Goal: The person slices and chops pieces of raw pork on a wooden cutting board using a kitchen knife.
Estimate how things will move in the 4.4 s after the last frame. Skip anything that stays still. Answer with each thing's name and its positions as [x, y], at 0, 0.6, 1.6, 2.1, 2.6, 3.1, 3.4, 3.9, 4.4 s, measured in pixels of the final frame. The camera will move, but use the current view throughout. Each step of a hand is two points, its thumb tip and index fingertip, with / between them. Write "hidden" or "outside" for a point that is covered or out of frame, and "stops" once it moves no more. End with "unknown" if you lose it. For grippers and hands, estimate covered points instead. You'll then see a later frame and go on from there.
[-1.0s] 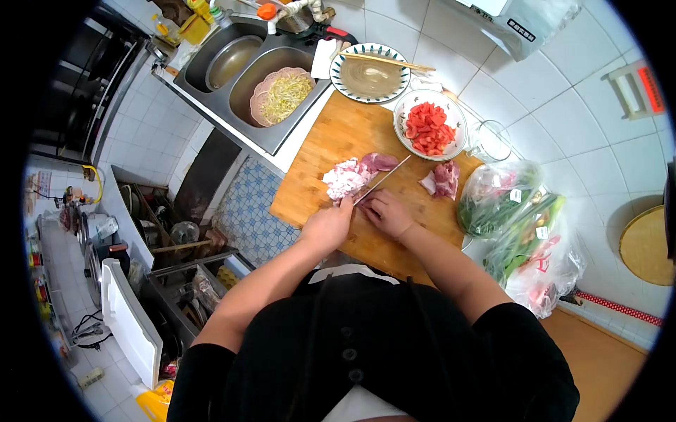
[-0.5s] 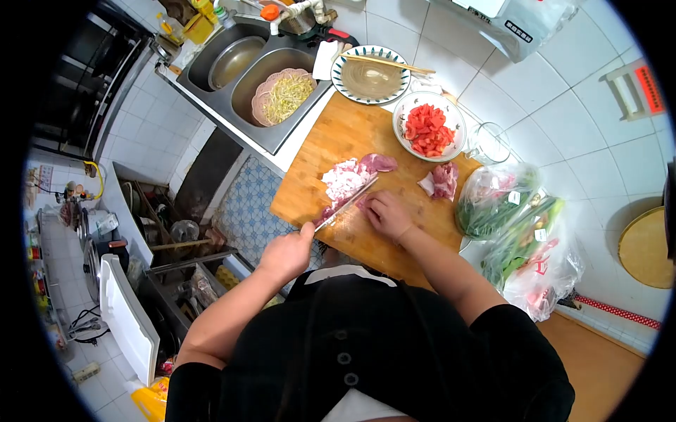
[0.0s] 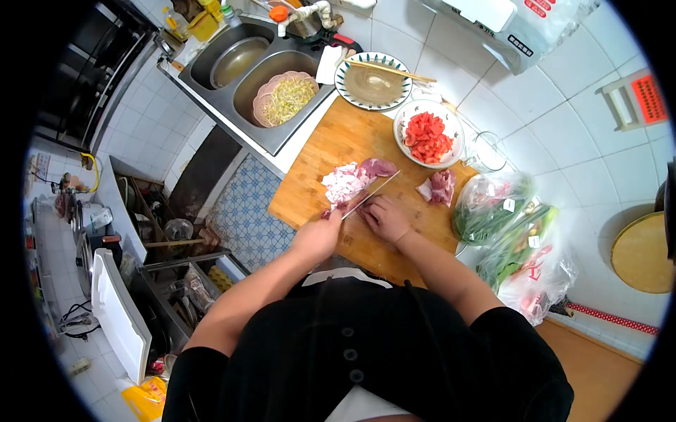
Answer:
steel kitchen knife: [369, 196] [360, 207] [379, 196] [353, 215] [377, 196] [358, 220] [377, 204] [356, 219] [387, 193]
left hand: [331, 229]/[331, 220] [321, 242]/[321, 232] [340, 230]/[339, 221] [312, 254]/[310, 239] [342, 230]/[341, 215] [318, 258]/[315, 249] [343, 238]/[341, 232] [318, 257]/[315, 249] [353, 230]/[352, 222]

